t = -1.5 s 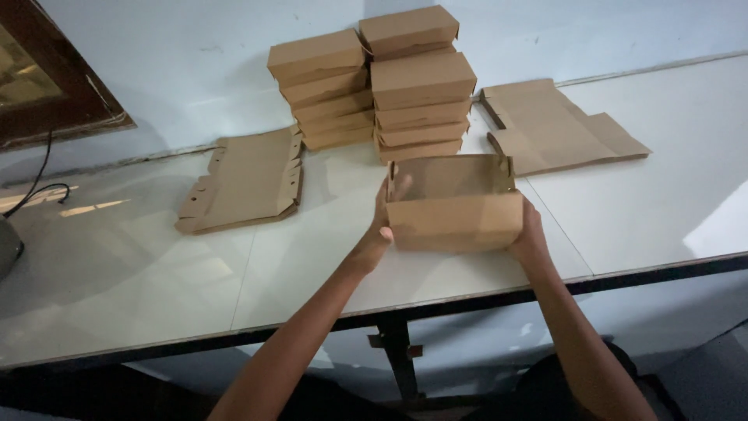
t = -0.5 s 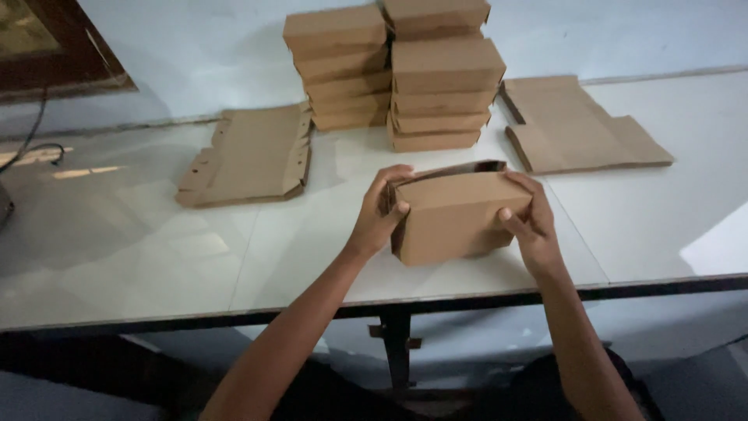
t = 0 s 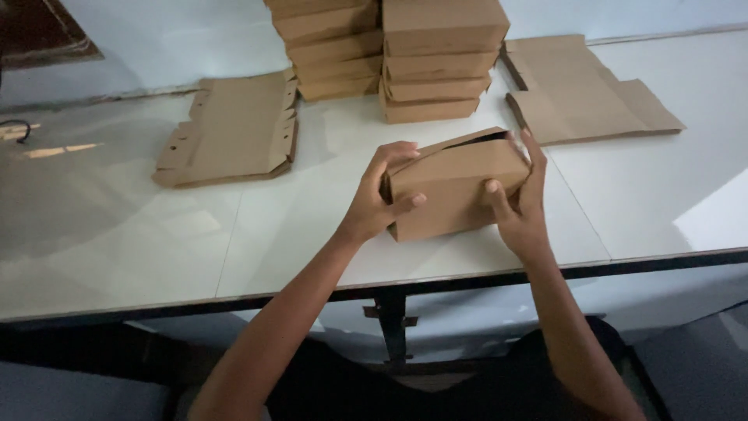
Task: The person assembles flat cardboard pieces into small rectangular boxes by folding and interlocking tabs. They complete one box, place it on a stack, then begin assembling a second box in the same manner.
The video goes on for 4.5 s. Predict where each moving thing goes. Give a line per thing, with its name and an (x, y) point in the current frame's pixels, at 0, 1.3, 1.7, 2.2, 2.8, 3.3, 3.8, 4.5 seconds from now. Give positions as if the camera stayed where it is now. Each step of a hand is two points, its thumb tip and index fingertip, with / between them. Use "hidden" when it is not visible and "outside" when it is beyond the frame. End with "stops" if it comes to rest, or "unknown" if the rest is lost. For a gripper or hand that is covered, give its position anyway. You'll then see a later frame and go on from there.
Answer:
folded brown cardboard box: (453, 187) (475, 192) (475, 199) (476, 199) (486, 180) (477, 175) (476, 175) (477, 182)
left hand: (428, 201)/(418, 155) (458, 221)/(448, 215) (450, 203)/(458, 182) (451, 219)/(456, 179) (482, 227)/(461, 137) (437, 189)/(434, 129) (437, 193)/(438, 136) (444, 206)/(418, 153)
right hand: (494, 180)/(529, 132) (496, 166)/(480, 172) (492, 149)/(488, 155) (504, 142)/(485, 146) (468, 193)/(482, 165) (455, 198)/(460, 175) (444, 200)/(456, 171) (475, 191)/(494, 117)

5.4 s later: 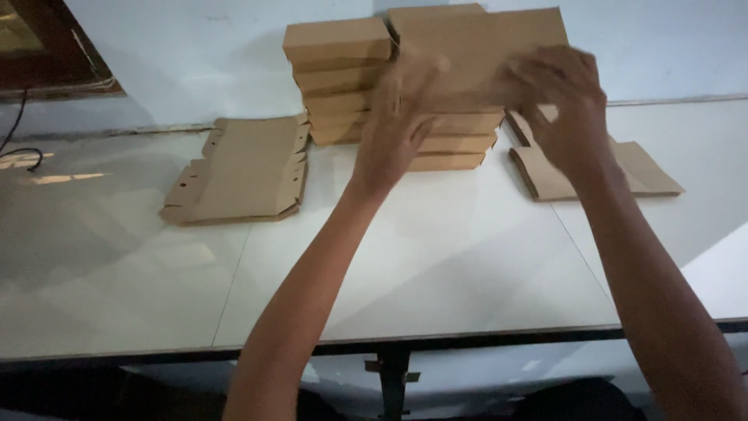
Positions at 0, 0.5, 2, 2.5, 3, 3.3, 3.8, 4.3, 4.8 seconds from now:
folded brown cardboard box: (482, 61) (486, 72) (486, 72) (480, 69) (484, 74) (478, 85) stops
stack of assembled cardboard boxes: (450, 136) (455, 141) (464, 148) (461, 141) stops
left hand: (438, 117)/(436, 68) (418, 182)/(405, 147) (416, 178)/(387, 149) (446, 129)/(408, 74) (421, 120)/(407, 68) (308, 250)/(313, 185) (280, 205)/(286, 202) (279, 197)/(274, 193) (231, 174)/(238, 178)
right hand: (511, 98)/(515, 61) (503, 106)/(546, 41) (512, 150)/(558, 114) (556, 116)/(555, 69) (581, 123)/(591, 90) (487, 191)/(487, 177) (469, 210)/(466, 204) (469, 219)/(462, 214) (463, 223)/(457, 219)

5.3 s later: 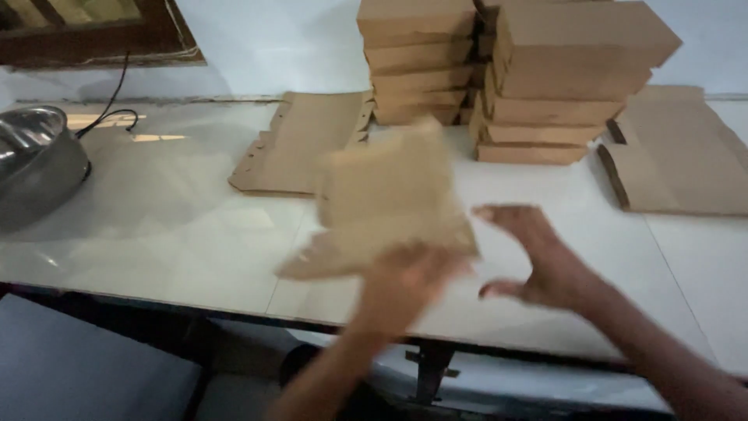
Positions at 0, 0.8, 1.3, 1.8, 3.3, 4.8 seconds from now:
die-cut cardboard box blank: (386, 205) (514, 296) (472, 280) (480, 297) (485, 267) (432, 266)
left hand: (446, 266)/(464, 256) (457, 326)/(444, 327) (495, 355)/(479, 288) (406, 327)/(437, 295) (469, 266)/(466, 235) (419, 216)/(426, 195)
right hand: (479, 294)/(482, 217) (528, 361)/(532, 341) (477, 357)/(481, 309) (533, 345)/(528, 326) (476, 274)/(477, 241) (506, 278)/(516, 268)

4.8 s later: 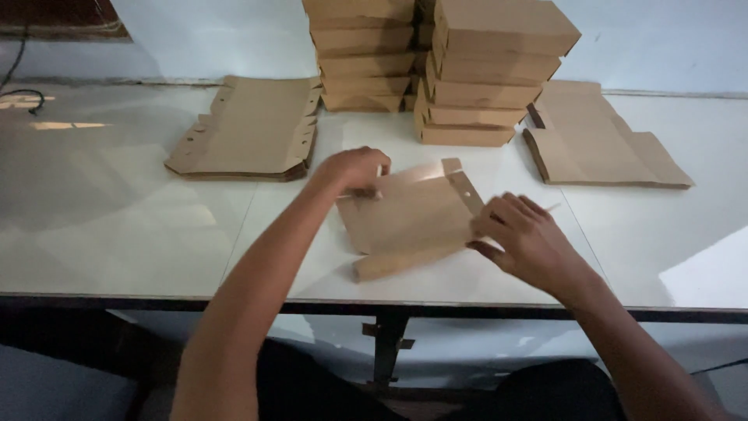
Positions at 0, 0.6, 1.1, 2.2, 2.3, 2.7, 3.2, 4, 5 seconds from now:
die-cut cardboard box blank: (411, 220) (422, 248) (429, 258) (434, 267) (436, 273) (422, 270) (413, 245) stops
left hand: (381, 197)/(387, 176) (349, 176)/(357, 175) (364, 184)/(368, 182) (385, 209)/(391, 186) (388, 196)/(391, 184) (384, 197)/(381, 198) (367, 176)/(367, 146) (381, 258)/(391, 209) (400, 242)/(399, 195)
right hand: (468, 246)/(477, 235) (467, 315)/(467, 311) (442, 244)/(421, 235) (444, 204)/(438, 180) (445, 202)/(444, 189) (433, 188)/(425, 172) (461, 159)/(452, 158) (440, 259)/(449, 255) (408, 242)/(408, 192)

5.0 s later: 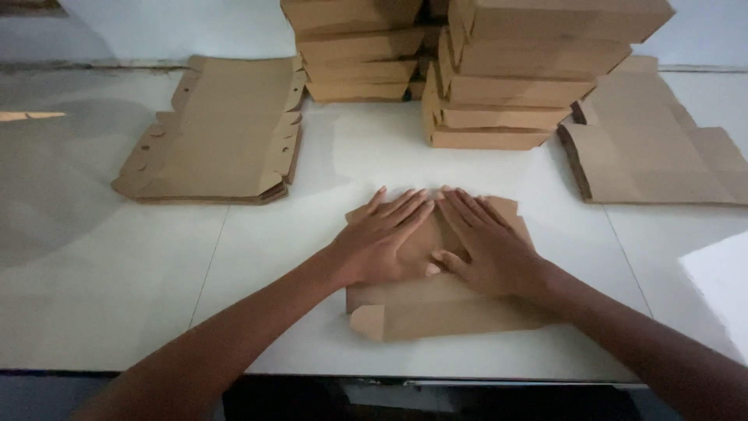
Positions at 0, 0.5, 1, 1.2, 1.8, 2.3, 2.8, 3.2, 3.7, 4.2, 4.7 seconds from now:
die-cut cardboard box blank: (444, 267) (455, 260) (455, 252) (450, 233) (459, 241) (473, 228) (469, 240) (470, 243) (448, 241) (444, 244) (445, 236)
left hand: (438, 273)/(432, 206) (407, 278)/(405, 209) (399, 246)/(406, 205) (381, 154)/(379, 125) (389, 165)/(397, 144) (384, 304)/(365, 280) (398, 333)/(414, 316) (395, 327)/(412, 321) (409, 334)/(414, 331) (411, 333)/(413, 334) (418, 344)/(367, 274)
right hand: (441, 261)/(441, 200) (497, 252)/(496, 201) (543, 294)/(538, 225) (479, 342)/(473, 277) (479, 341)/(476, 324) (453, 329)/(452, 284) (443, 334)/(441, 292) (475, 343)/(476, 312) (541, 323)/(554, 298) (497, 341)/(503, 320) (499, 321)/(497, 305)

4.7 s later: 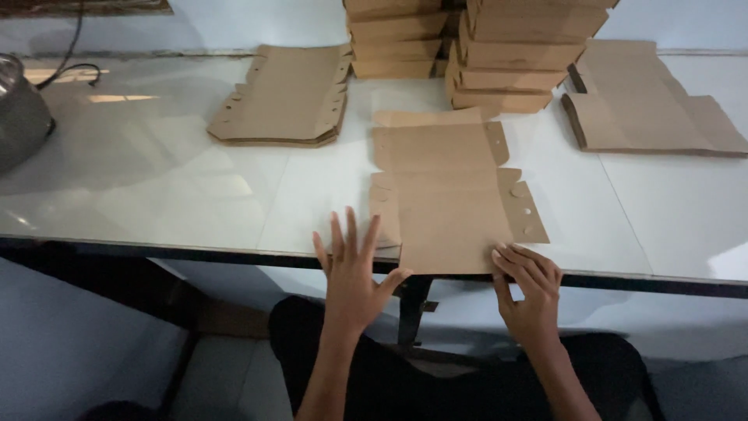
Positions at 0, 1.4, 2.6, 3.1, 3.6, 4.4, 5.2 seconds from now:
left hand: (417, 272)/(377, 216) (443, 241)/(446, 220) (424, 224)/(430, 212) (432, 219)/(400, 167) (441, 224)/(444, 159) (448, 210)/(448, 182) (426, 195)/(418, 175)
right hand: (494, 269)/(491, 253) (499, 261)/(500, 255) (490, 222)/(479, 208) (482, 220)/(487, 208) (486, 227)/(491, 209) (469, 225)/(488, 141) (476, 196)/(475, 181)

